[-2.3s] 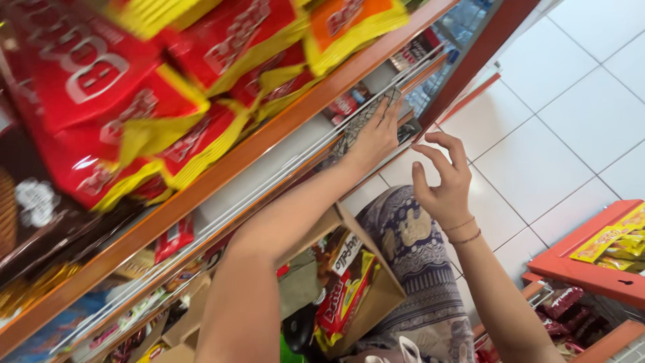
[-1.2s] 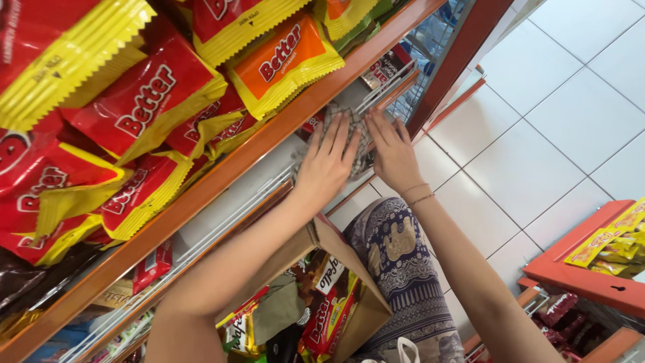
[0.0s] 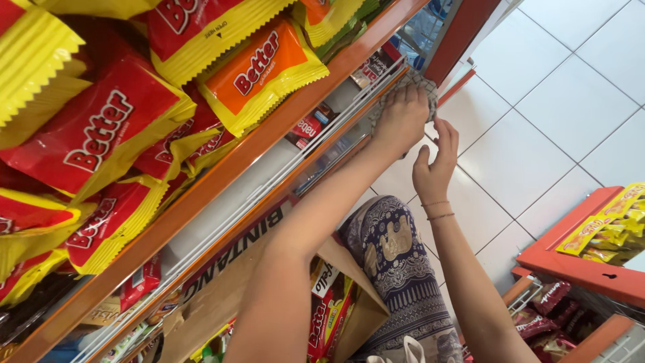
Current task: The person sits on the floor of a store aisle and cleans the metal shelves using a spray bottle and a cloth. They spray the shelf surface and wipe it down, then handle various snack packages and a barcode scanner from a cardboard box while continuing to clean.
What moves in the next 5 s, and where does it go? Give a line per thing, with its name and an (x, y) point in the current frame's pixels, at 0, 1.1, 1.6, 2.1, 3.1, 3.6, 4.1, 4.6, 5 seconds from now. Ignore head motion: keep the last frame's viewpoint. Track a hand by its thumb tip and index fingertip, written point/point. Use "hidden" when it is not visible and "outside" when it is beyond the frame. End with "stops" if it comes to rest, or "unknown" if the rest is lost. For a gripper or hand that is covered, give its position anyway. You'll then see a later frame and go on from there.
checkered cloth: (408, 99) (291, 221) (206, 302) outside outside outside outside outside outside
olive green cloth: (274, 323) (274, 323) (274, 323) (274, 323) (274, 323) (274, 323) (274, 323) (274, 323) (284, 297)
left hand: (415, 111)/(416, 94) (309, 200)/(303, 182) (238, 259)/(225, 247) (183, 320)/(173, 314) outside outside outside outside/(289, 343) outside/(289, 346)
right hand: (427, 150)/(433, 118) (315, 196)/(304, 182) (261, 248)/(252, 228) (218, 321)/(205, 298) outside outside (321, 306)/(320, 286) (329, 307)/(309, 283) (297, 291)/(302, 257)

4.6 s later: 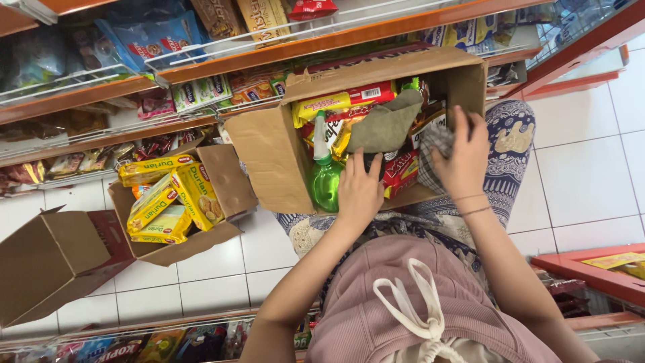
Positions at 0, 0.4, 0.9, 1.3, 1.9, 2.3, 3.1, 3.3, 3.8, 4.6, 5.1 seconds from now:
checkered cloth: (436, 153) (455, 138) stops
olive green cloth: (386, 125) (388, 124) (392, 135) (403, 142) (358, 153) (342, 147) (383, 122) (428, 120) (366, 170) (422, 147) (386, 107)
red and yellow Better biscuit pack: (345, 101) (345, 101) (345, 101) (345, 101) (345, 101) (336, 95) (380, 66) (449, 76) (523, 50) outside (499, 69)
left hand: (379, 186)/(378, 153) (380, 187)/(379, 155) (390, 181)/(378, 155) (404, 168)/(383, 134) (364, 166)/(353, 148) (338, 163)/(333, 138) (396, 162)/(378, 105) (445, 170)/(447, 125) (371, 178)/(365, 148) (431, 186)/(442, 147) (398, 143)/(386, 87)
right hand: (434, 149)/(455, 109) (397, 129)/(422, 107) (414, 134)/(413, 130) (414, 147)/(409, 147) (389, 125)/(404, 104) (379, 110)/(393, 106) (402, 155)/(419, 97) (435, 139)/(426, 104) (574, 83)/(506, 62) (481, 102)/(478, 76) (459, 108)/(427, 102)

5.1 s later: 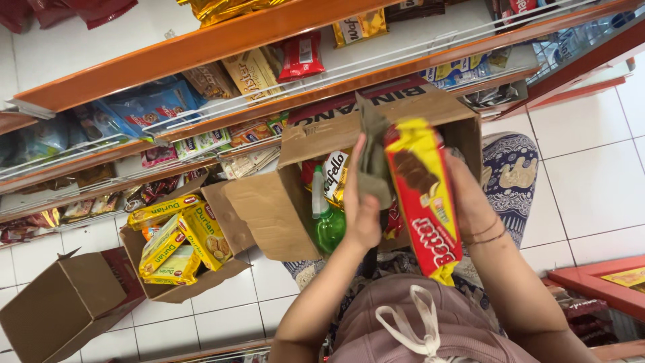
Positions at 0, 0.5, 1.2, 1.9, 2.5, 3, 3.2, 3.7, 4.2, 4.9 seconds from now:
checkered cloth: (445, 178) (445, 178) (445, 178) (462, 172) (437, 135) (421, 192) (422, 184) (398, 159) (389, 156) (421, 207)
olive green cloth: (373, 153) (420, 171) (362, 161) stops
red and yellow Better biscuit pack: (423, 197) (453, 156) (579, 150) (572, 171) (483, 181) (500, 133) (484, 122) (442, 181) (425, 160) (522, 143)
left hand: (382, 198)/(366, 140) (439, 213)/(441, 176) (426, 200)/(428, 154) (449, 191)/(447, 147) (453, 166)/(441, 113) (435, 203)/(421, 153) (436, 196)/(419, 150) (410, 164)/(393, 110) (373, 144)/(382, 114) (423, 239)/(418, 207)
right hand: (445, 148)/(414, 141) (465, 155)/(433, 139) (633, 147)/(594, 115) (577, 167)/(577, 140) (467, 169)/(472, 139) (521, 118)/(481, 103) (504, 127)/(504, 100) (442, 158)/(422, 152) (424, 185)/(431, 144) (584, 140)/(552, 115)

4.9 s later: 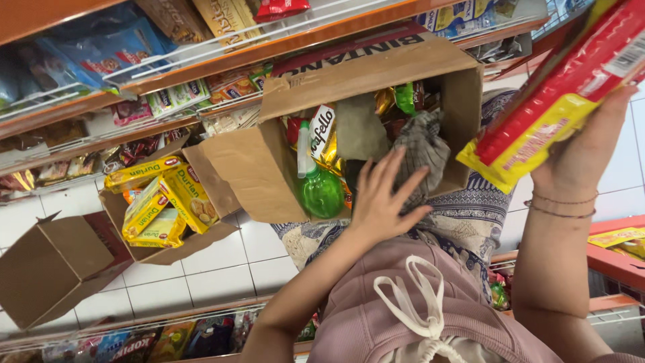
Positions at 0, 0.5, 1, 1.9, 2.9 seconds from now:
red and yellow Better biscuit pack: (559, 96) (502, 139) (478, 159) (443, 135) outside
black barcode scanner: (354, 173) (368, 176) (378, 186) (387, 152) (427, 162)
left hand: (423, 205)/(421, 172) (381, 202)/(358, 200) (390, 219)/(374, 184) (400, 194)/(402, 143) (467, 145)/(475, 11)
right hand: (622, 99)/(587, 70) (559, 138)/(499, 113) (502, 167)/(471, 120) (502, 159)/(470, 96) (553, 9)/outside

